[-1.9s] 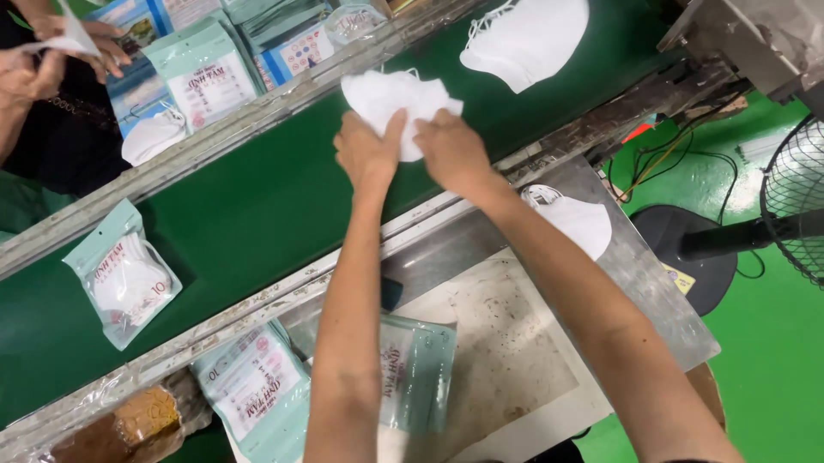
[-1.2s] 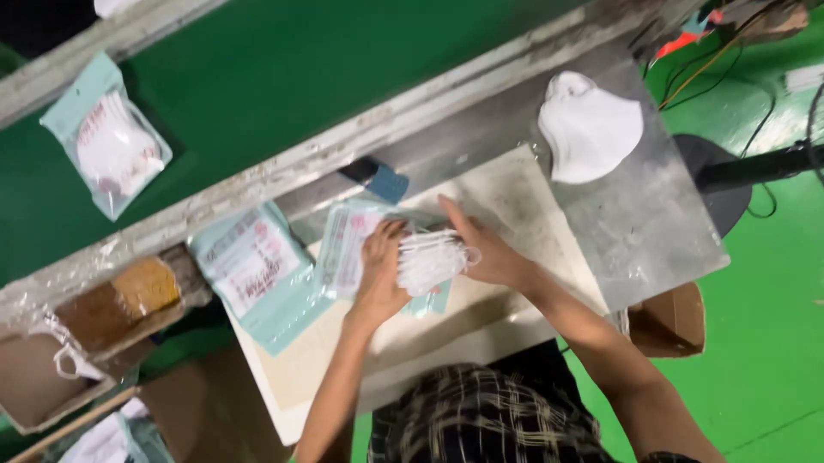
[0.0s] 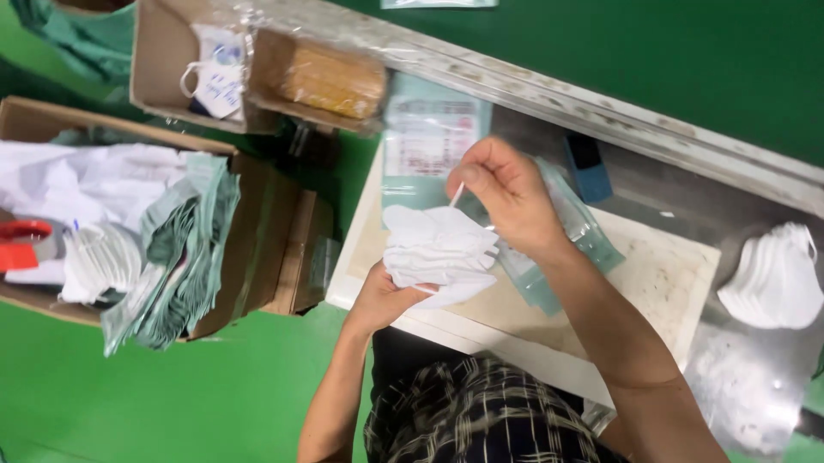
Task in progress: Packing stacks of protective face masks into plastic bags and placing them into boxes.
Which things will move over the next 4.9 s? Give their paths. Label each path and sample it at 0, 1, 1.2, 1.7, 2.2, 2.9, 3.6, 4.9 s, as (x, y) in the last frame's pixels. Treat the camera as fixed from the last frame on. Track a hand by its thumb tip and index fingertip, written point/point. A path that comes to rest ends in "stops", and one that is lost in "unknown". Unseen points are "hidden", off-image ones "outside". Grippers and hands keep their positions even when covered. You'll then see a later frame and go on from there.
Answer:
stack of white face masks: (438, 255) (370, 261) (375, 257) (365, 257) (342, 252) (442, 285) (550, 229) (558, 260)
single white face mask: (457, 195) (279, 85) (279, 85) (279, 85) hidden hidden hidden hidden
single white face mask: hidden hidden (340, 226) (330, 183) (289, 100) (323, 83) stops
small pile of white face masks: (772, 279) (772, 279) (772, 279) (772, 279) (772, 279) (772, 279) (777, 268) (814, 271)
left hand: (430, 292)/(431, 266) (365, 290)/(366, 270) (371, 290)/(366, 261) (363, 281)/(359, 261) (347, 284)/(343, 267) (447, 295)/(428, 252) (507, 245)/(518, 226) (538, 266)/(528, 246)
right hand: (461, 178)/(461, 175) (312, 228)/(298, 226) (304, 211)/(305, 210) (333, 175)/(321, 160) (304, 91)/(286, 68) (445, 289)/(447, 224) (781, 304)/outside outside

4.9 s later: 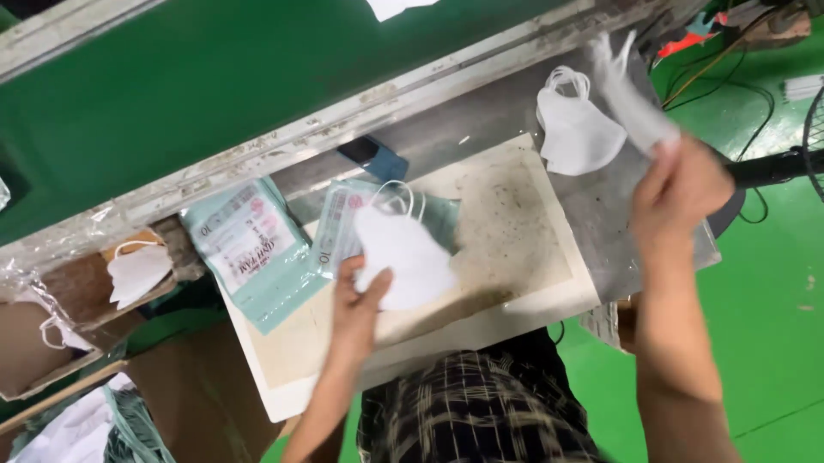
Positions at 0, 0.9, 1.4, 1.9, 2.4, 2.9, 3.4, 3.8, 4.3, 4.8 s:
stack of white face masks: (402, 255) (437, 298) (431, 284) (504, 264) (478, 262) (437, 284) (448, 275) (386, 262) (387, 286) (398, 333)
teal printed plastic bag: (373, 225) (373, 225) (373, 225) (370, 228) (364, 230) (375, 224) (395, 224) (317, 286) (364, 298) (394, 325)
left hand: (387, 274)/(371, 262) (439, 314)/(417, 276) (443, 300)/(419, 272) (418, 269)/(408, 254) (403, 261)/(394, 249) (403, 285)/(396, 274) (430, 301)/(420, 283) (384, 286)/(367, 263) (435, 370)/(433, 355) (388, 334)/(389, 313)
right hand: (656, 151)/(655, 144) (426, 329)/(424, 238) (458, 282)/(448, 275) (521, 250)/(513, 234) (501, 254)/(493, 242) (451, 264)/(444, 262) (463, 262)/(459, 260) (420, 245)/(416, 216) (431, 276)/(426, 262) (414, 321)/(401, 320)

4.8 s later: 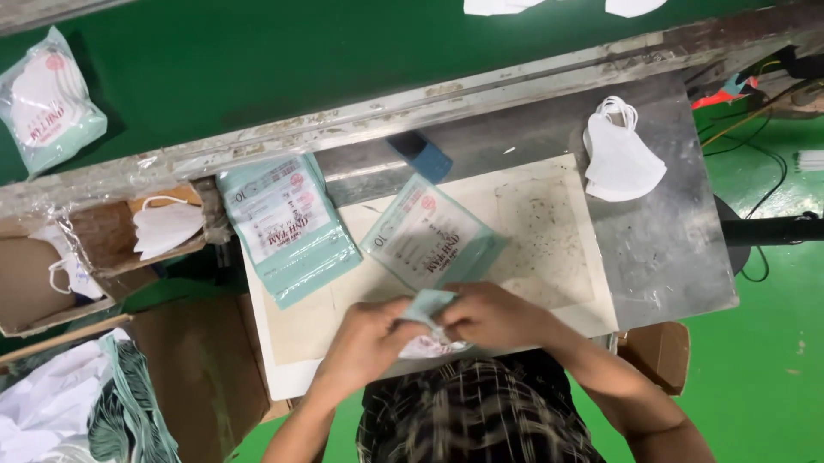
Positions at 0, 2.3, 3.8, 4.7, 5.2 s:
stack of white face masks: (429, 337) (114, 145) stops
teal printed plastic bag: (429, 328) (117, 152) stops
stack of white face masks: hidden outside (464, 258) (433, 311) (423, 280)
left hand: (425, 336)/(427, 316) (575, 405)/(578, 400) (464, 288)/(444, 231) (412, 304)/(406, 276) (392, 287)/(388, 266)
right hand: (447, 328)/(433, 325) (782, 275)/(784, 273) (477, 266)/(493, 201) (515, 247)/(498, 196) (513, 229)/(469, 234)

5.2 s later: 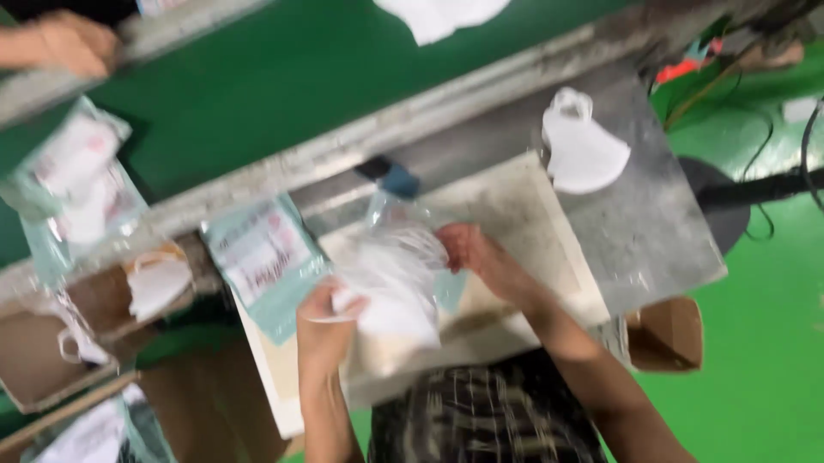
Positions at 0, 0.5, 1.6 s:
stack of white face masks: (390, 286) (289, 375) (418, 271)
left hand: (366, 297)/(360, 276) (358, 320)/(348, 286) (434, 285)/(409, 260)
right hand: (477, 222)/(439, 232) (474, 202)/(451, 204) (441, 280)/(430, 260)

